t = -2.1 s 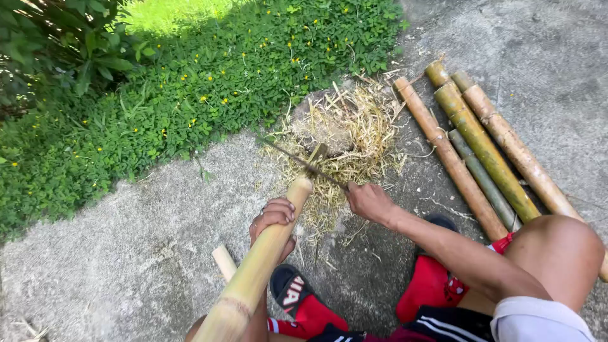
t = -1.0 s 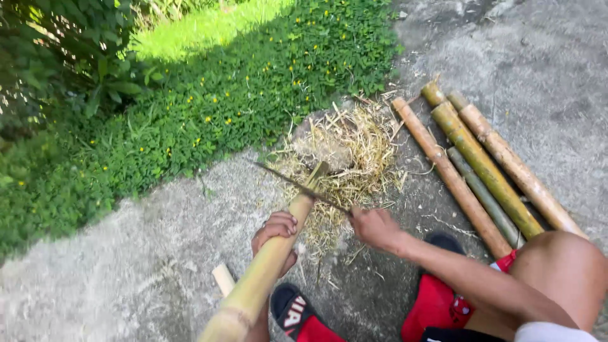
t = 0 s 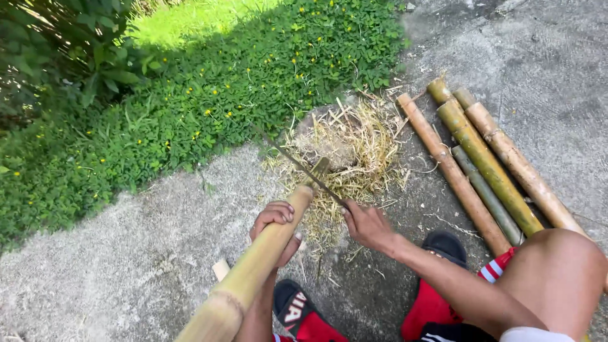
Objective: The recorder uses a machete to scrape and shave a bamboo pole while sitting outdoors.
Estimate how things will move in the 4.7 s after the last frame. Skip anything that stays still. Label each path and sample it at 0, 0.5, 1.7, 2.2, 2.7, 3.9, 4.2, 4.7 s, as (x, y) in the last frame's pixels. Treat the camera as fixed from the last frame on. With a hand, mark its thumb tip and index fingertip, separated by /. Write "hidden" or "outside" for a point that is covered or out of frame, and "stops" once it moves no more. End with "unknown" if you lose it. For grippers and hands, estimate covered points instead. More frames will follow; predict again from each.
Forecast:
pale shaved bamboo pole: (257, 261) (258, 260) (244, 255) (232, 252) (224, 257) (218, 260) (216, 260) (218, 265)
long-handled machete: (331, 193) (323, 194) (317, 193) (340, 178) (331, 183) (326, 179) (320, 189) (314, 192)
left hand: (299, 232)/(284, 221) (300, 225)/(285, 218) (290, 221)/(271, 216) (281, 220)/(261, 214) (278, 222)/(258, 215) (280, 215)/(258, 208) stops
right hand: (346, 210)/(345, 212) (344, 210)/(347, 214) (341, 207)/(347, 212) (354, 189)/(354, 190) (351, 199)/(353, 202) (345, 195)/(348, 200) (339, 204)/(343, 211) (334, 205)/(338, 205)

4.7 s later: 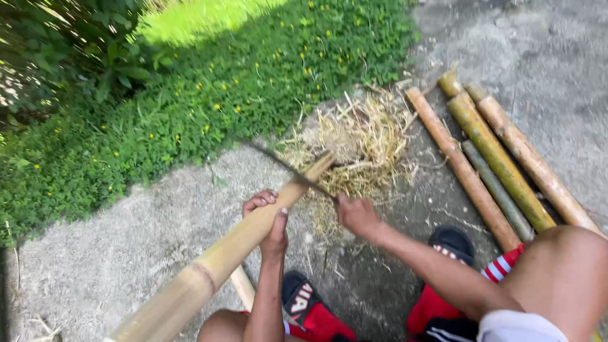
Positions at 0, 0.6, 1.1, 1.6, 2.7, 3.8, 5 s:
pale shaved bamboo pole: (224, 255) (221, 254) (223, 253) (219, 255) (222, 251) (220, 253) (211, 255)
long-handled machete: (319, 190) (336, 183) (332, 194) (318, 194) (337, 188) (345, 180) (341, 182)
left hand: (285, 210)/(264, 204) (284, 210)/(263, 203) (285, 210)/(264, 203) (285, 209)/(264, 202) (286, 207)/(263, 201) (278, 211)/(254, 208) (273, 207)/(250, 203)
right hand: (339, 203)/(342, 204) (352, 199)/(355, 206) (346, 209)/(347, 212) (341, 210)/(341, 213) (350, 201)/(350, 206) (362, 199)/(363, 208) (349, 194)/(349, 203)

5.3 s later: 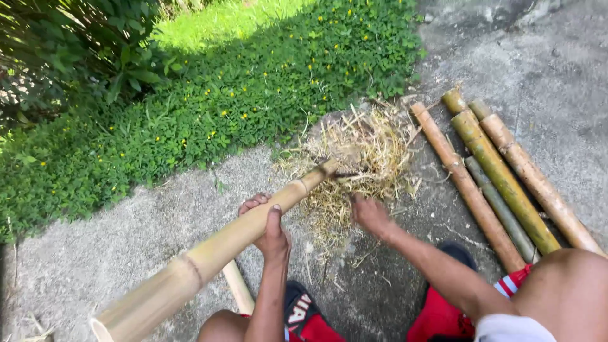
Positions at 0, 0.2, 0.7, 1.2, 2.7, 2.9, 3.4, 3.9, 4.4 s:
pale shaved bamboo pole: (213, 253) (211, 249) (213, 247) (214, 250) (234, 253) (239, 267) (242, 272) (249, 267) (251, 266)
long-handled machete: (346, 188) (343, 186) (356, 185) (329, 192) (372, 189) (355, 195) (333, 199) (326, 202) (325, 199)
left hand: (277, 209)/(254, 204) (275, 206)/(252, 202) (275, 207)/(253, 202) (272, 207)/(249, 204) (291, 217)/(269, 206) (296, 225)/(276, 215) (293, 229)/(274, 221) stops
right hand: (354, 202)/(357, 204) (356, 201)/(358, 208) (369, 201)/(369, 207) (344, 208)/(347, 211) (379, 217)/(378, 221) (364, 223)/(359, 221) (349, 219)/(352, 224) (347, 215)/(350, 220) (346, 216)/(352, 219)

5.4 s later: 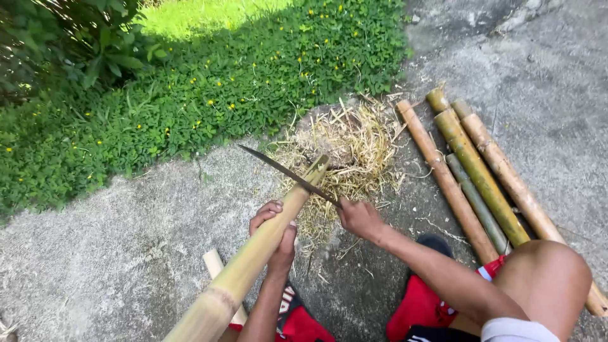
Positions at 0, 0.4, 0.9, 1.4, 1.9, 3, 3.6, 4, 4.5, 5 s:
pale shaved bamboo pole: (249, 260) (248, 267) (255, 271) (325, 281) (335, 294) (335, 279) stops
long-handled machete: (319, 193) (338, 192) (347, 181) (366, 205) (371, 215) (470, 208) (467, 196) (467, 196) (472, 200) (472, 192)
left hand: (293, 223)/(272, 218) (292, 230)/(271, 223) (295, 232)/(275, 226) (348, 269)/(323, 254) (311, 260)/(319, 255) (339, 220)/(329, 215) (344, 225)/(331, 195) (343, 224)/(335, 202) (343, 226)/(338, 210) (343, 228)/(330, 198)
right hand: (341, 209)/(346, 213) (348, 203)/(353, 209) (362, 198)/(365, 199) (375, 228)/(373, 224) (379, 235)/(375, 214) (403, 200)/(378, 186) (405, 202)/(376, 193) (406, 200)/(376, 194) (409, 205)/(381, 196) (414, 201)/(382, 193)

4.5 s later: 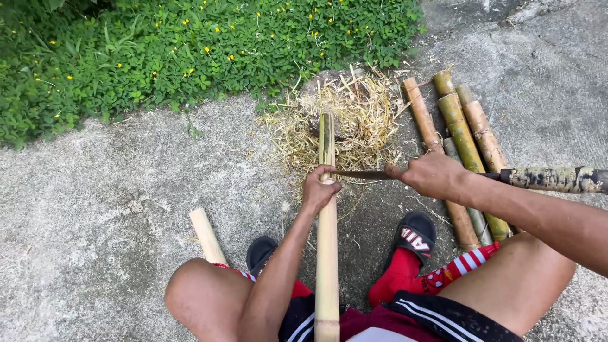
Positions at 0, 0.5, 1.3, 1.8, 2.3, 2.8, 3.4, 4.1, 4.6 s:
long-handled machete: (478, 177) (479, 169) (476, 161) (477, 165) (479, 170) (477, 158) stops
left hand: (339, 188)/(335, 172) (340, 190)/(329, 159) (340, 187)/(335, 167) (339, 189)/(336, 179) (339, 190)/(335, 162) (341, 189)/(336, 168) (339, 189)/(336, 179) (338, 189)/(334, 168) (338, 188)/(336, 178)

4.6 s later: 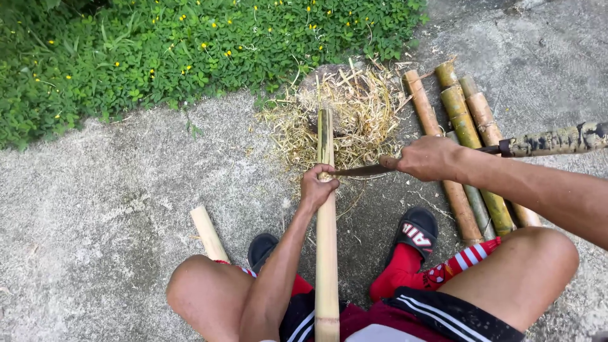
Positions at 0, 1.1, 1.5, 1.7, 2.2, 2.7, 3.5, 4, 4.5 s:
long-handled machete: (475, 152) (473, 148) (476, 149) (478, 152) (480, 167) (476, 165) (480, 167) (479, 164) (473, 162)
left hand: (337, 183)/(335, 174) (338, 186)/(334, 168) (337, 184)/(334, 174) (336, 184)/(333, 175) (338, 186)/(335, 163) (339, 185)/(335, 168) (335, 187)/(331, 163) (335, 186)/(327, 157) (338, 186)/(329, 157)

